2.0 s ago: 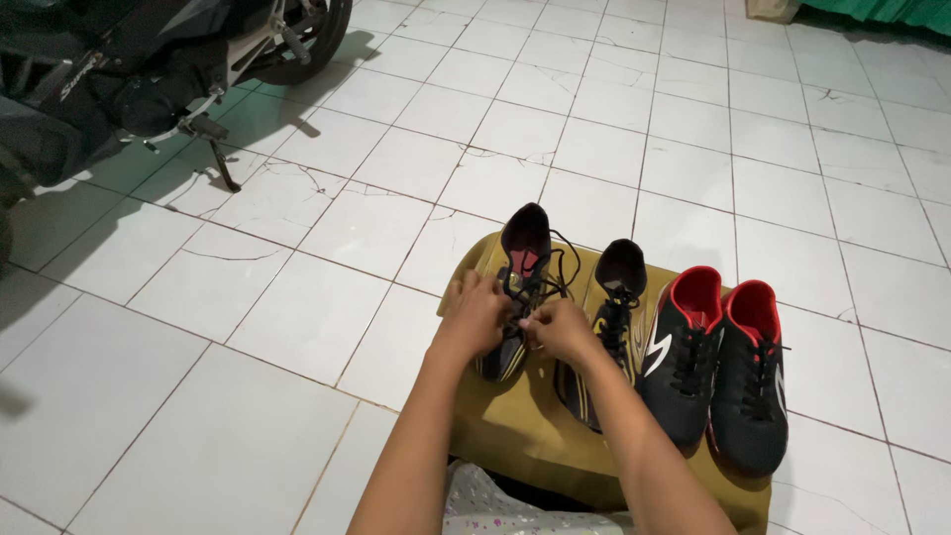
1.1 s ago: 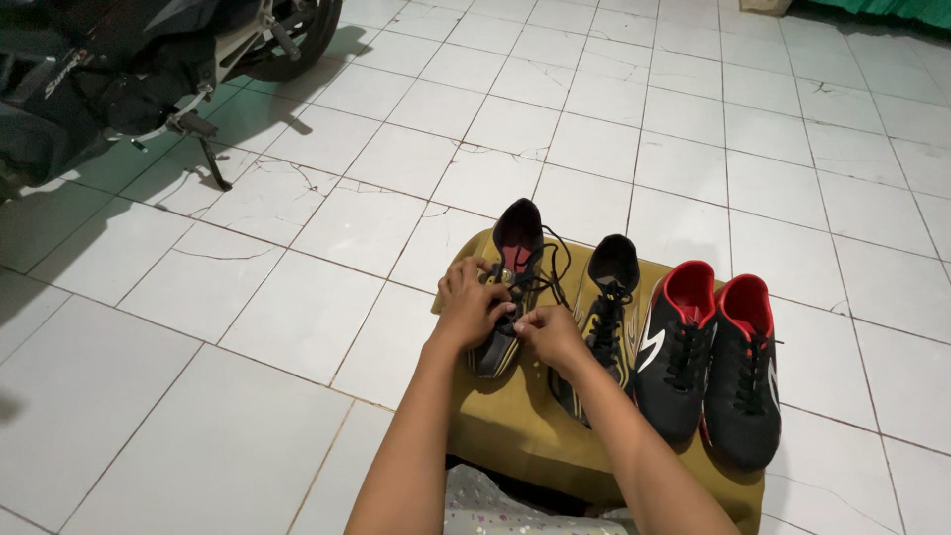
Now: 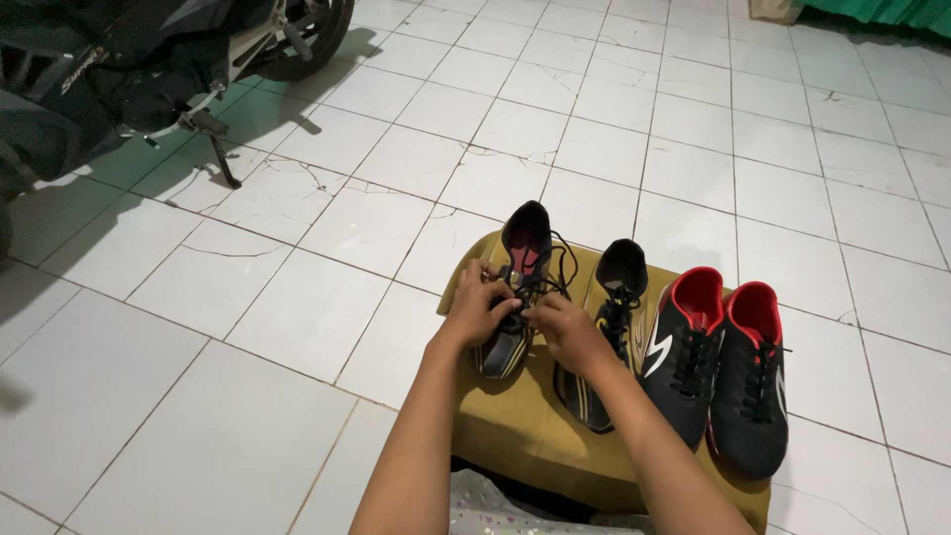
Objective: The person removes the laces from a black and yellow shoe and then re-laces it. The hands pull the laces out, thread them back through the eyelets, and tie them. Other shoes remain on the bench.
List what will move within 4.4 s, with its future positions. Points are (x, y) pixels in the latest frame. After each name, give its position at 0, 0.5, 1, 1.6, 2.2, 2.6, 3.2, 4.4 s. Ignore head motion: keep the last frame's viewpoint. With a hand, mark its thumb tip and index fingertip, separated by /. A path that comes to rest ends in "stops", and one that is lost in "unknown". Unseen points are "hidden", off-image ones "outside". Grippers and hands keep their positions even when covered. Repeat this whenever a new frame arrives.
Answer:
left hand: (516, 305)/(508, 300) (515, 300)/(507, 295) (494, 317)/(501, 314) (507, 322)/(506, 318) (495, 333)/(496, 322) (503, 328)/(507, 319) (517, 317)/(520, 305) (519, 320)/(514, 309)
right hand: (537, 324)/(526, 313) (541, 334)/(523, 314) (523, 331)/(528, 327) (527, 329)/(520, 323) (526, 332)/(529, 327) (536, 329)/(535, 327) (528, 323)/(525, 333) (524, 324)/(522, 327)

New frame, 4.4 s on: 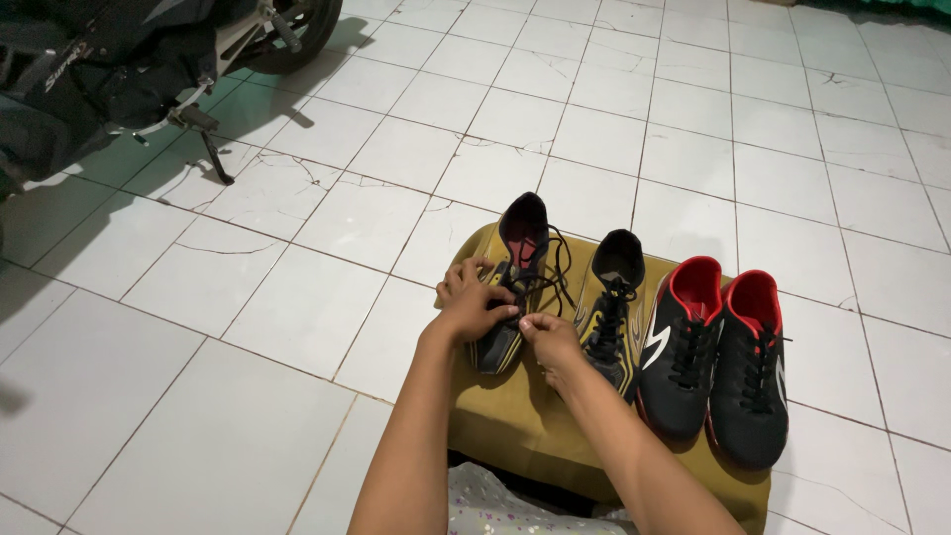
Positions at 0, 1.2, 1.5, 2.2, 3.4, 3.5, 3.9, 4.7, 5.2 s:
black shoelace: (539, 281) (548, 285) (541, 280) (535, 278) (502, 274) (504, 266) (482, 233) (543, 309) (529, 328)
left hand: (515, 316)/(510, 305) (514, 292)/(508, 281) (524, 291)/(519, 280) (540, 275)/(534, 277) (509, 227)/(513, 219) (505, 215)/(509, 204) (450, 131)/(466, 123) (561, 331)/(569, 335) (504, 235)/(518, 226)
right hand: (521, 320)/(519, 322) (579, 289)/(570, 274) (544, 308)/(551, 272) (543, 275)/(547, 256) (505, 292)/(520, 238) (507, 284)/(522, 243) (524, 322)/(520, 311) (553, 269)/(547, 249) (532, 310)/(531, 292)

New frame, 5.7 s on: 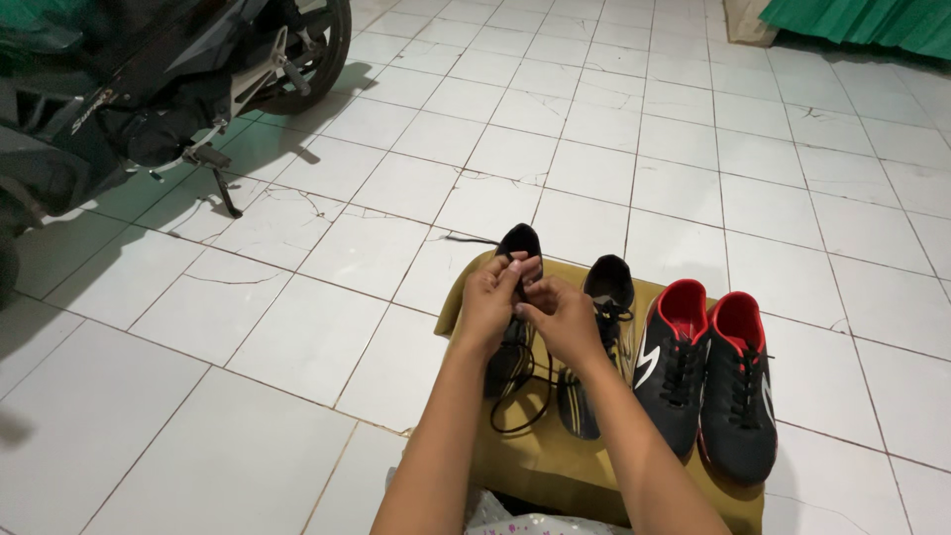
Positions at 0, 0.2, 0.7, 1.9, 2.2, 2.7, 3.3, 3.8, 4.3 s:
black shoelace: (523, 349) (520, 343) (535, 335) (538, 336) (541, 336) (576, 265) (657, 195) (630, 243) (542, 284)
left hand: (515, 261)/(526, 254) (486, 248)/(494, 238) (530, 264)/(541, 252) (542, 280)/(550, 282) (545, 284)/(553, 294) (525, 284)/(533, 297) (537, 282)/(550, 287) (506, 332)/(498, 320) (516, 343)/(512, 337)
right hand: (518, 308)/(528, 294) (521, 322)/(531, 312) (545, 276)/(543, 267) (551, 271)/(544, 268) (547, 277)/(541, 273) (731, 197)/(725, 202) outside/(900, 1) (691, 123)/(689, 130) (531, 293)/(524, 284)

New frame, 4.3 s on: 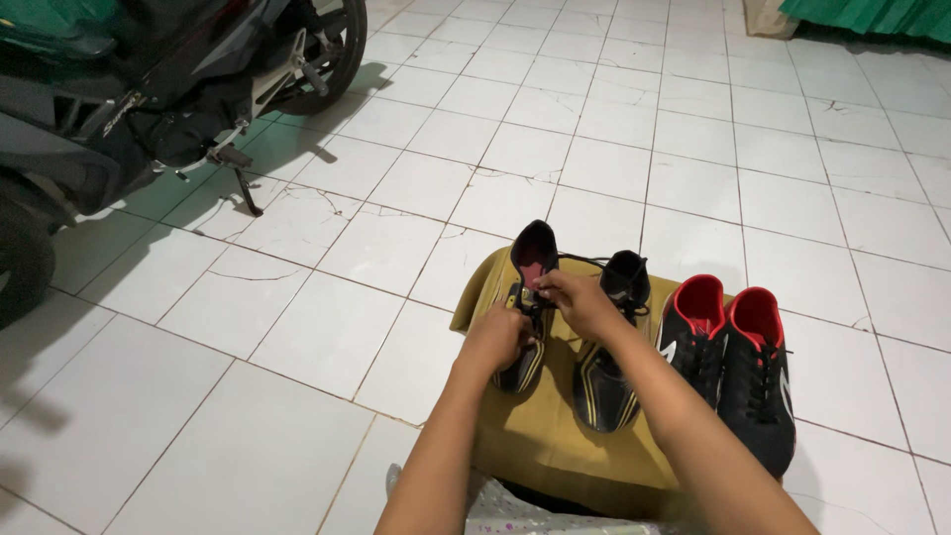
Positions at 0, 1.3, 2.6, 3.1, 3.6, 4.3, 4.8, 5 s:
black shoelace: (557, 281) (630, 249) (566, 285) (565, 287) (561, 286) (625, 241) (685, 166) (706, 169)
left hand: (531, 339)/(527, 334) (516, 337)/(519, 323) (518, 324)/(511, 317) (519, 329)/(512, 302) (515, 328)/(508, 300) (550, 330)/(537, 297) (548, 316)/(541, 305) (549, 316)/(539, 308)
right hand: (546, 290)/(539, 281) (695, 90)/(692, 101) (531, 309)/(534, 306) (535, 323)/(533, 315) (555, 299)/(556, 297) (666, 95)/(660, 103) outside outside

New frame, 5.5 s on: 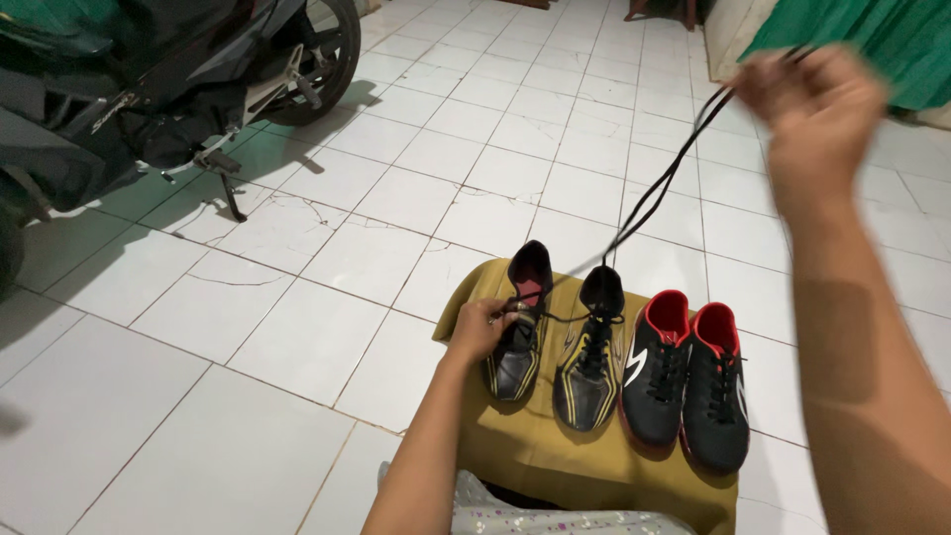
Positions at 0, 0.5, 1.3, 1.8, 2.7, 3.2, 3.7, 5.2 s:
black shoelace: (627, 230) (553, 297) (553, 300) (554, 300) (550, 303) (547, 299) (552, 313) (653, 194)
left hand: (516, 318)/(510, 303) (532, 362)/(523, 355) (522, 357)/(516, 355) (510, 347)/(502, 335) (504, 341)/(495, 337) (504, 345)/(495, 339) (528, 356)/(517, 352) (542, 297)/(549, 286)
right hand: (774, 62)/(767, 72) (556, 304)/(552, 298) (544, 317)/(540, 307) (543, 318)/(538, 307) (523, 339)/(522, 333) (530, 326)/(524, 319) (558, 309)/(556, 300) unknown

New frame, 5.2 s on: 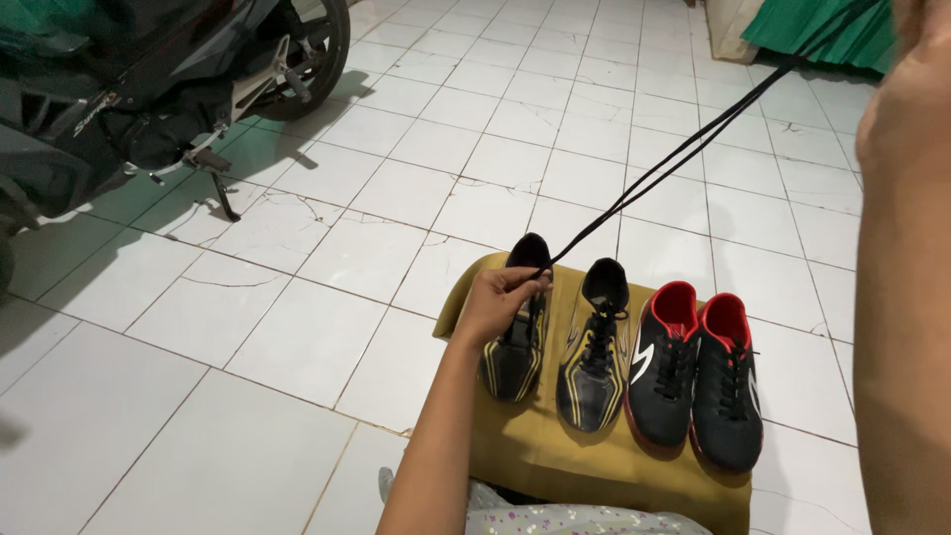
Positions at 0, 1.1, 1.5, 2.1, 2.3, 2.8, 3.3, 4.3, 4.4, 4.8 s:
black shoelace: (654, 175) (534, 300) (536, 295) (533, 292) (534, 292) (535, 293) (536, 288) (555, 280) (556, 281) (529, 284)
left hand: (540, 285)/(547, 273) (513, 338)/(518, 321) (519, 335)/(514, 324) (509, 324)/(512, 318) (513, 331)/(519, 321) (513, 329)/(518, 319) (517, 326)/(511, 320) (543, 273)/(542, 275) (548, 266)/(555, 284) (521, 236)/(522, 224)

